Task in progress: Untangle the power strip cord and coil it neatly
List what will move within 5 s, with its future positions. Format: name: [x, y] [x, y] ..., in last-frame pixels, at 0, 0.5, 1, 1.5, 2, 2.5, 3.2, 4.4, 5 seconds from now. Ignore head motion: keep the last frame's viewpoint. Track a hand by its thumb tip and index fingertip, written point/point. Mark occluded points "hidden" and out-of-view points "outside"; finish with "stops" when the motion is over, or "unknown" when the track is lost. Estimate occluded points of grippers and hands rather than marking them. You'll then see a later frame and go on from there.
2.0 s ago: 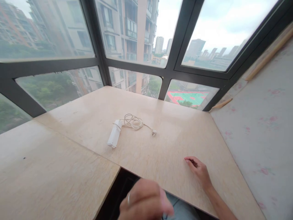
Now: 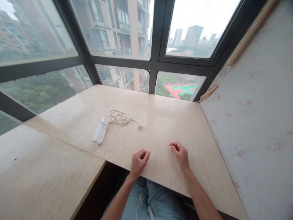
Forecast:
white power strip with blue sockets and cord: [101, 130] [101, 130] [101, 130] [101, 130] [101, 130] [101, 131] [137, 107] [168, 157] [191, 171]
left hand: [150, 152]/[149, 158] [150, 152]/[149, 156] [150, 152]/[151, 156] [150, 153]/[149, 158] [113, 133]/[112, 131] [106, 131]/[101, 132] [142, 114]/[134, 110] [174, 168]/[164, 146] [161, 150]/[155, 136]
right hand: [172, 146]/[170, 145] [170, 147]/[168, 147] [171, 146]/[168, 146] [170, 147]/[167, 147] [169, 148]/[167, 148] [169, 148]/[168, 148] [170, 147]/[168, 147] [167, 155]/[169, 142] [195, 152]/[179, 144]

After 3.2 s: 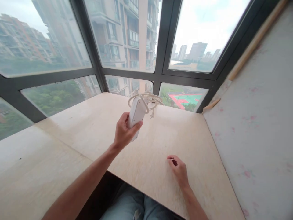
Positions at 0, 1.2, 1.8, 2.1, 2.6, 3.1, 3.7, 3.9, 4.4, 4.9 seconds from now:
white power strip with blue sockets and cord: [137, 116] [166, 169] [190, 189] [199, 186] [194, 171] [186, 161] [185, 159] [185, 157] [179, 153] [171, 153]
left hand: [141, 123]/[135, 118] [172, 184]/[163, 158] [160, 162]/[154, 146] [161, 152]/[158, 145] [155, 140]/[152, 142] [152, 135]/[150, 137] [148, 135]/[146, 134] [146, 134]/[145, 135] [141, 131]/[140, 133] [148, 114]/[147, 117]
right hand: [170, 159]/[167, 159] [165, 167]/[169, 154] [194, 167]/[179, 157] [199, 161]/[181, 153] [181, 156]/[180, 148] [181, 150]/[180, 137] [154, 144]/[150, 142] [166, 141]/[164, 142] [214, 144]/[207, 137] [186, 112]/[180, 113]

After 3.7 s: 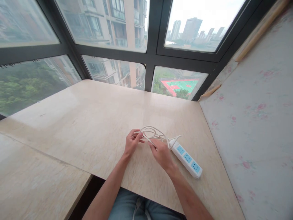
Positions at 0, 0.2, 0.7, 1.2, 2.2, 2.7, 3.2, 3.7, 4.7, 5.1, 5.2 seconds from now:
white power strip with blue sockets and cord: [186, 158] [188, 158] [181, 156] [174, 159] [180, 134] [187, 121] [194, 126] [193, 141] [174, 161] [177, 168] [180, 168]
left hand: [142, 133]/[140, 131] [140, 132]/[139, 132] [133, 129]/[133, 130] [141, 112]/[140, 114] [72, 79]/[65, 76] [65, 121]/[57, 118] [92, 130]/[82, 126] [154, 140]/[154, 137] [155, 141]/[156, 135] [186, 179]/[191, 161] [184, 182]/[188, 161]
right hand: [150, 143]/[145, 141] [165, 140]/[162, 141] [222, 144]/[215, 136] [188, 105]/[182, 106] [175, 138]/[173, 131] [185, 125]/[184, 118] [186, 126]/[183, 122] [185, 140]/[177, 132] [162, 152]/[160, 147] [172, 165]/[166, 152] [175, 165]/[169, 150]

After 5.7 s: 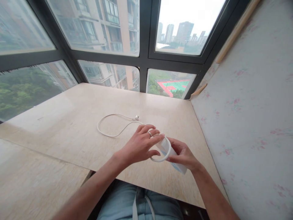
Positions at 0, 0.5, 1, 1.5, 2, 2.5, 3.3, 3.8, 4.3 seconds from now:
white power strip with blue sockets and cord: [172, 155] [173, 157] [175, 152] [148, 119] [125, 116] [118, 140] [143, 150] [150, 135] [150, 136]
left hand: [160, 150]/[163, 137] [163, 145]/[166, 138] [166, 145]/[168, 138] [142, 129]/[135, 125] [130, 119]/[128, 120] [126, 143]/[126, 140] [148, 150]/[154, 153] [158, 134]/[160, 135] [156, 136]/[162, 146]
right hand: [166, 159]/[161, 139] [165, 152]/[161, 141] [169, 141]/[165, 140] [181, 139]/[178, 142] [197, 150]/[193, 147] [192, 144]/[192, 142] [203, 141]/[206, 147] [181, 162]/[179, 159] [184, 159]/[175, 160]

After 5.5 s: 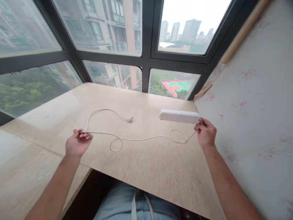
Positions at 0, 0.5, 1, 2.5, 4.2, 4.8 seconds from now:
white power strip with blue sockets and cord: [179, 117] [190, 107] [180, 108] [170, 142] [152, 128] [150, 125]
left hand: [78, 130]/[80, 131] [30, 125]/[26, 124] [81, 126]/[86, 130] [154, 123]/[155, 125] [175, 152]/[177, 135] [156, 127]/[151, 125]
right hand: [196, 120]/[197, 119] [203, 115]/[208, 114] [197, 119]/[200, 117] [187, 142]/[189, 140] [172, 135]/[167, 130] [167, 129]/[174, 120]

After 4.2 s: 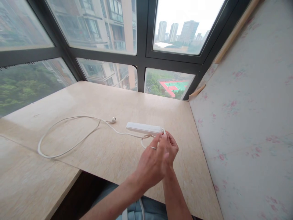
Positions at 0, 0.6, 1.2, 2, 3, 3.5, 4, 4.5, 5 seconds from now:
white power strip with blue sockets and cord: [145, 128] [143, 124] [117, 111] [133, 119] [144, 120] [146, 121] [147, 127] [147, 127] [149, 129]
left hand: [165, 152]/[167, 135] [147, 127]/[143, 125] [123, 115]/[120, 108] [138, 123]/[142, 122] [152, 140]/[154, 129] [140, 130]/[139, 133] [130, 127]/[131, 129] [130, 107]/[131, 110] [154, 117]/[153, 118]
right hand: [163, 135]/[159, 130] [157, 129]/[166, 119] [173, 127]/[173, 130] [172, 132]/[166, 135] [186, 143]/[185, 137] [185, 137]/[185, 142] [188, 138]/[181, 134] [189, 156]/[181, 157] [169, 147]/[163, 142]

